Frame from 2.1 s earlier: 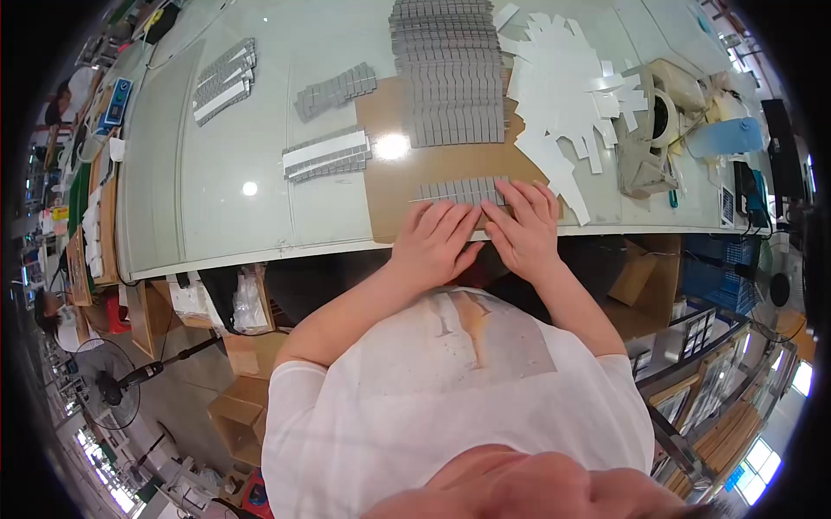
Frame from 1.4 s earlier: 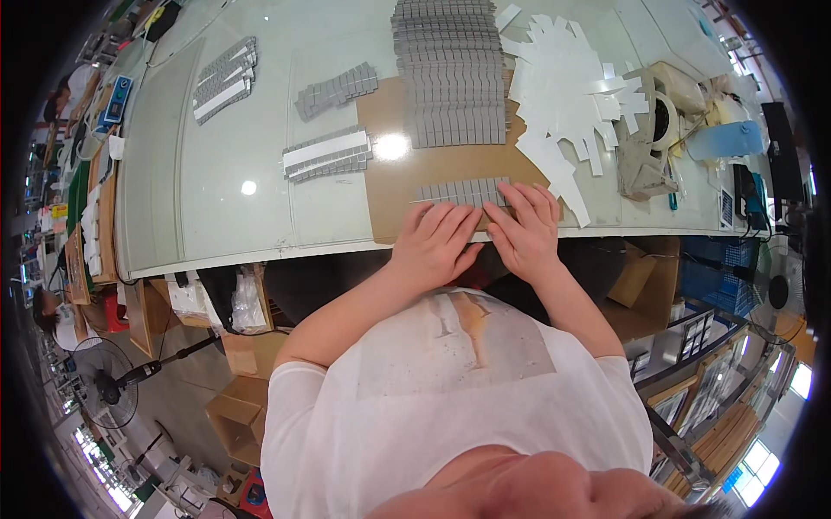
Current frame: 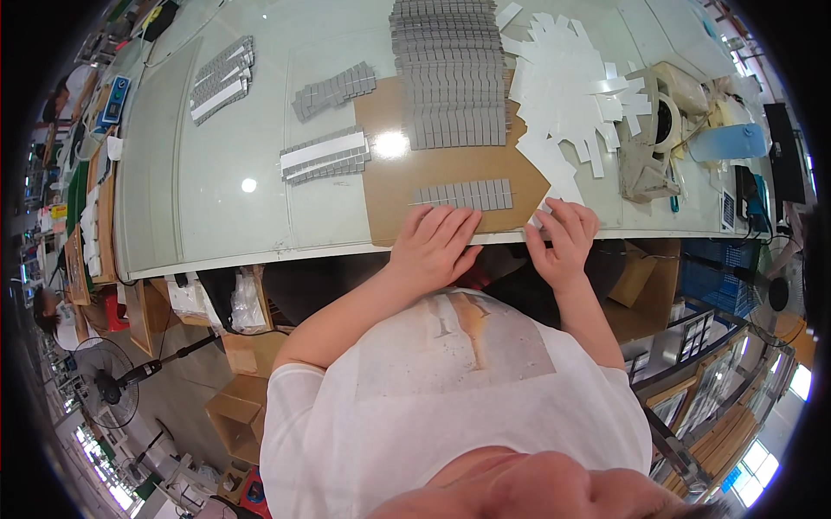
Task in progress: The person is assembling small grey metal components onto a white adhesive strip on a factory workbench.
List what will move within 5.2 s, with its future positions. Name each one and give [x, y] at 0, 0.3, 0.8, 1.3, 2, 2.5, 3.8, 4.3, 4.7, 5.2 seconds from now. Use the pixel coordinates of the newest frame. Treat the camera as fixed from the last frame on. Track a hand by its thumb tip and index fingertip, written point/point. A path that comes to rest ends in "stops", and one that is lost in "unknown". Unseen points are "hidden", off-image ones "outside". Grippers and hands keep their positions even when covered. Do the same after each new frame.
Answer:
white backing strip: [544, 205] [552, 201] [521, 216] [459, 198] [459, 197] hidden [467, 198] stops
left hand: [474, 247]/[476, 214] [474, 248]/[476, 215] [420, 245]/[420, 222] [427, 247]/[427, 221] [427, 243]/[427, 219] [426, 244]/[427, 219] [421, 244]/[425, 222] [405, 241]/[405, 217] [433, 272]/[430, 258] [451, 226]/[453, 220]
right hand: [530, 225]/[540, 213] [534, 240]/[539, 228] [576, 223]/[579, 209] [507, 184]/[507, 178] [507, 184]/[506, 180] unknown

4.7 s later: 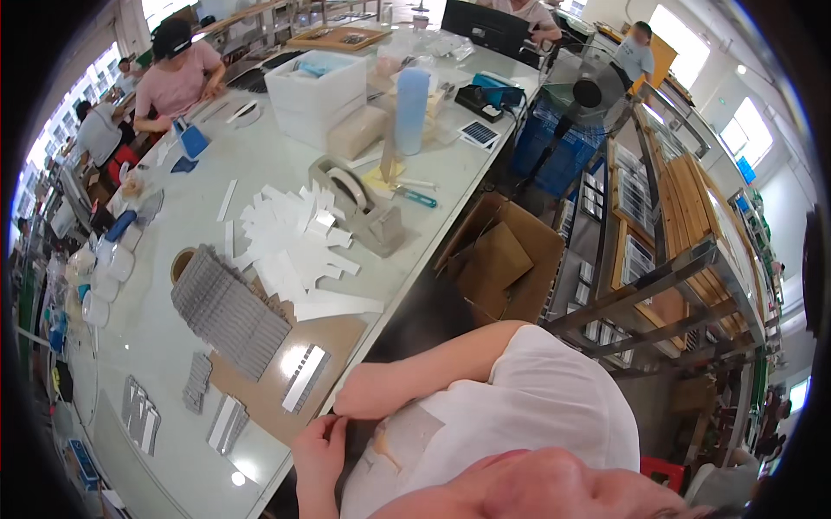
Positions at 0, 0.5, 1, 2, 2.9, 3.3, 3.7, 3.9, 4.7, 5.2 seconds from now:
grey segmented cell strip: [306, 379] [306, 379] [306, 379] [306, 379] [327, 400] [336, 401] [345, 398] [345, 398] [351, 404] [354, 403]
white backing strip: [305, 378] [305, 378] [305, 378] [305, 378] [326, 397] hidden hidden hidden hidden hidden
teal-handled snips: [417, 197] [417, 197] [417, 197] [417, 197] [417, 197] [417, 197] [411, 189] [427, 193] [361, 372] [360, 377]
left hand: [344, 427]/[336, 421] [317, 395]/[319, 390] [314, 379]/[308, 383] [299, 424]/[294, 435] [326, 431]/[303, 413] [329, 408]/[317, 404] [335, 405]/[325, 399] [338, 404]/[330, 397] [348, 405]/[349, 400] [353, 403]/[352, 400]
right hand: [354, 416]/[358, 410] [337, 359]/[340, 355] [332, 350]/[335, 344] [352, 362]/[335, 344] [347, 387]/[346, 382] [397, 265]/[400, 259] [416, 197]/[421, 196] [431, 201]/[435, 197] [371, 367]/[371, 378] [367, 370]/[379, 386]

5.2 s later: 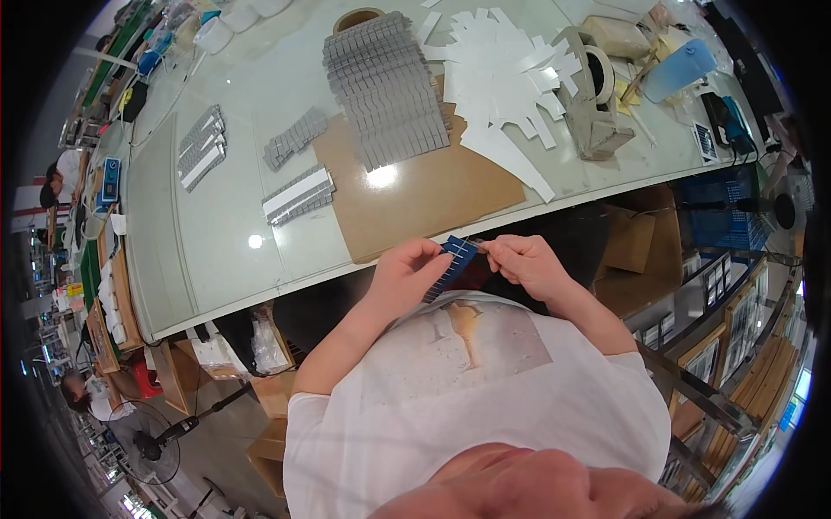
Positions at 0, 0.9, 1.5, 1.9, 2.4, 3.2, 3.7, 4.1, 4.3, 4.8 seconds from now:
grey segmented cell strip: [451, 265] [448, 269] [460, 262] [453, 240] [367, 228] [292, 194] stops
white backing strip: hidden hidden hidden [451, 239] [366, 227] [292, 194] stops
teal-handled snips: [478, 245] [495, 238] [506, 233] [465, 298] [660, 154] [634, 132] stops
grey segmented cell strip: hidden hidden hidden hidden hidden [413, 147] [423, 161] [439, 178] [433, 194] [423, 197]
left hand: [447, 262]/[446, 258] [438, 259]/[435, 257] [439, 248]/[438, 242] [428, 222]/[442, 224] [367, 237]/[358, 218] [341, 226]/[336, 213] [403, 240]/[398, 227] [429, 244]/[410, 202] [421, 263]/[405, 226] [455, 246]/[447, 214]
right hand: [488, 243]/[483, 265] [481, 255]/[473, 264] [470, 257]/[473, 249] [461, 293]/[452, 280] [642, 160]/[655, 154] [463, 138]/[463, 132] [479, 164]/[475, 156] [535, 209]/[537, 184] [546, 213]/[542, 196] [550, 216]/[540, 207]

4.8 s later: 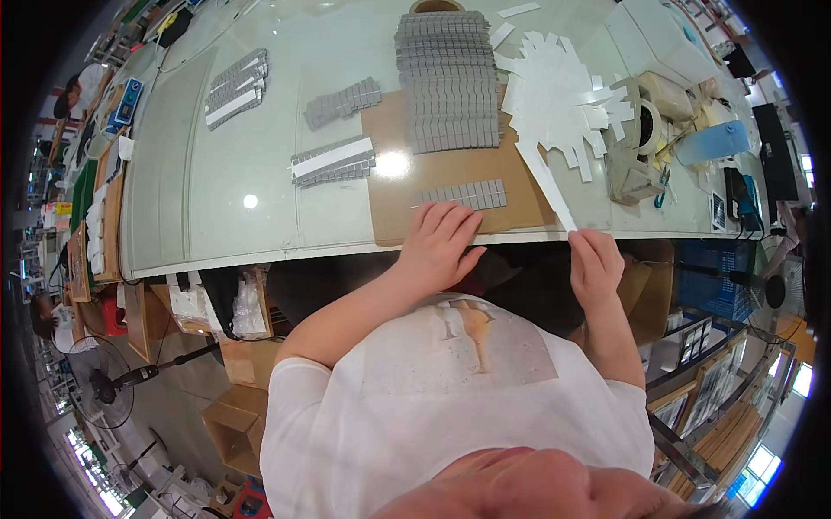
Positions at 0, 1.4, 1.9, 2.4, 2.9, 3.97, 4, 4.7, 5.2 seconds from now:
white backing strip: [560, 205] [558, 185] [596, 166] [463, 196] stops
left hand: [477, 251]/[480, 218] [447, 259]/[449, 240] [421, 241]/[423, 225] [429, 243]/[429, 224] [429, 242]/[428, 222] [421, 243]/[424, 225] [420, 243]/[423, 225] [431, 246]/[431, 235] [445, 254]/[445, 254]
right hand: [574, 244]/[569, 234] [598, 190]/[600, 185] [620, 180]/[624, 172] [507, 183]/[507, 177] [503, 186]/[502, 180] [651, 169]/[654, 170] [648, 163]/[649, 166] [621, 237]/[623, 242] [480, 252]/[475, 242]

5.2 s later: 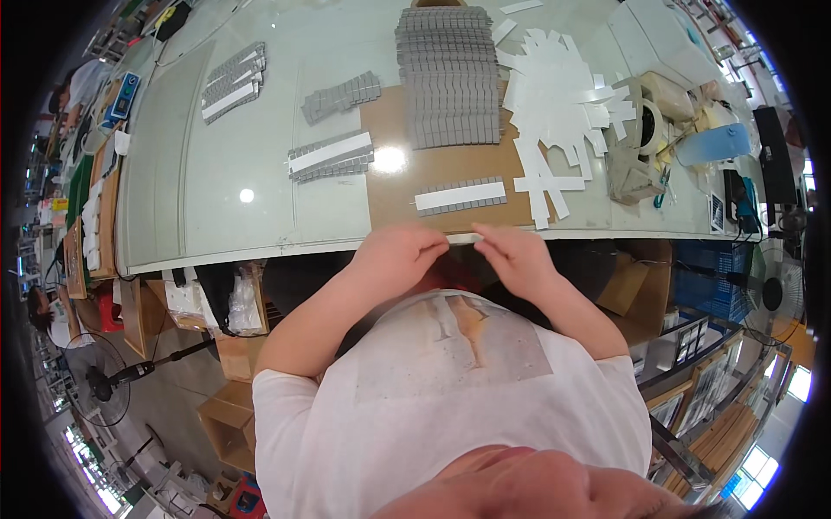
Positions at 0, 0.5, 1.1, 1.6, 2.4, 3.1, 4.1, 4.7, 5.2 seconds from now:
grey segmented cell strip: [461, 196] [461, 196] [461, 196] [461, 196] [376, 207] [326, 156] stops
white backing strip: [461, 195] [461, 195] [461, 195] [461, 195] [375, 207] [326, 156] stops
grey segmented cell strip: hidden hidden hidden hidden [459, 135] [465, 148] [452, 203] stops
white backing strip: hidden hidden hidden hidden hidden hidden [542, 190] [448, 201] [448, 204]
left hand: [442, 252]/[442, 252] [456, 204]/[450, 193] [455, 205]/[438, 202] [403, 217]/[382, 216] [351, 220]/[367, 228] [393, 213]/[381, 202] [418, 255]/[417, 229] [416, 249]/[419, 230] [416, 249]/[418, 229]
right hand: [477, 250]/[473, 239] [496, 197]/[502, 198] [491, 224]/[500, 197] [496, 223]/[503, 196] [512, 138]/[513, 133] [523, 160]/[518, 152] [583, 213]/[584, 210] [495, 191]/[489, 187] [492, 192]/[487, 189]

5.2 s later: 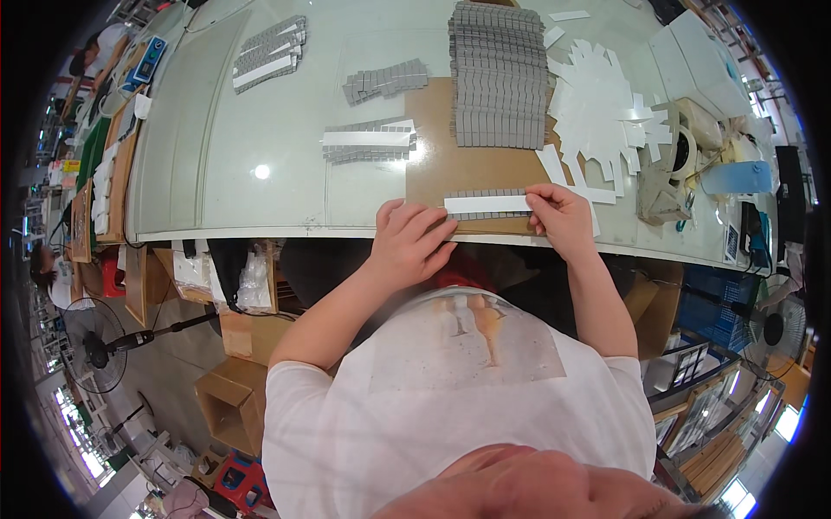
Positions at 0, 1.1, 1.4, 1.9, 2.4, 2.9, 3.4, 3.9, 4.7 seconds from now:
grey segmented cell strip: [488, 204] [488, 204] [488, 204] [488, 204] [488, 204] [488, 204] [488, 204] [488, 204] [462, 216]
white backing strip: [488, 204] [490, 203] [490, 203] [490, 203] [490, 203] [490, 203] [490, 203] [490, 203] [462, 216]
left hand: [448, 244]/[453, 224] [443, 245]/[451, 225] [439, 244]/[448, 224] [480, 275]/[484, 260] [472, 241]/[469, 240] [475, 215]/[468, 200] [476, 214]/[460, 203] [425, 216]/[414, 204] [439, 250]/[444, 260]
right hand: [528, 196]/[523, 193] [682, 188]/[683, 189] [697, 192]/[694, 189] [556, 265]/[563, 266] [509, 243]/[511, 237] [520, 210]/[528, 211] [522, 234]/[533, 209] [522, 238]/[532, 211] [490, 254]/[497, 223]

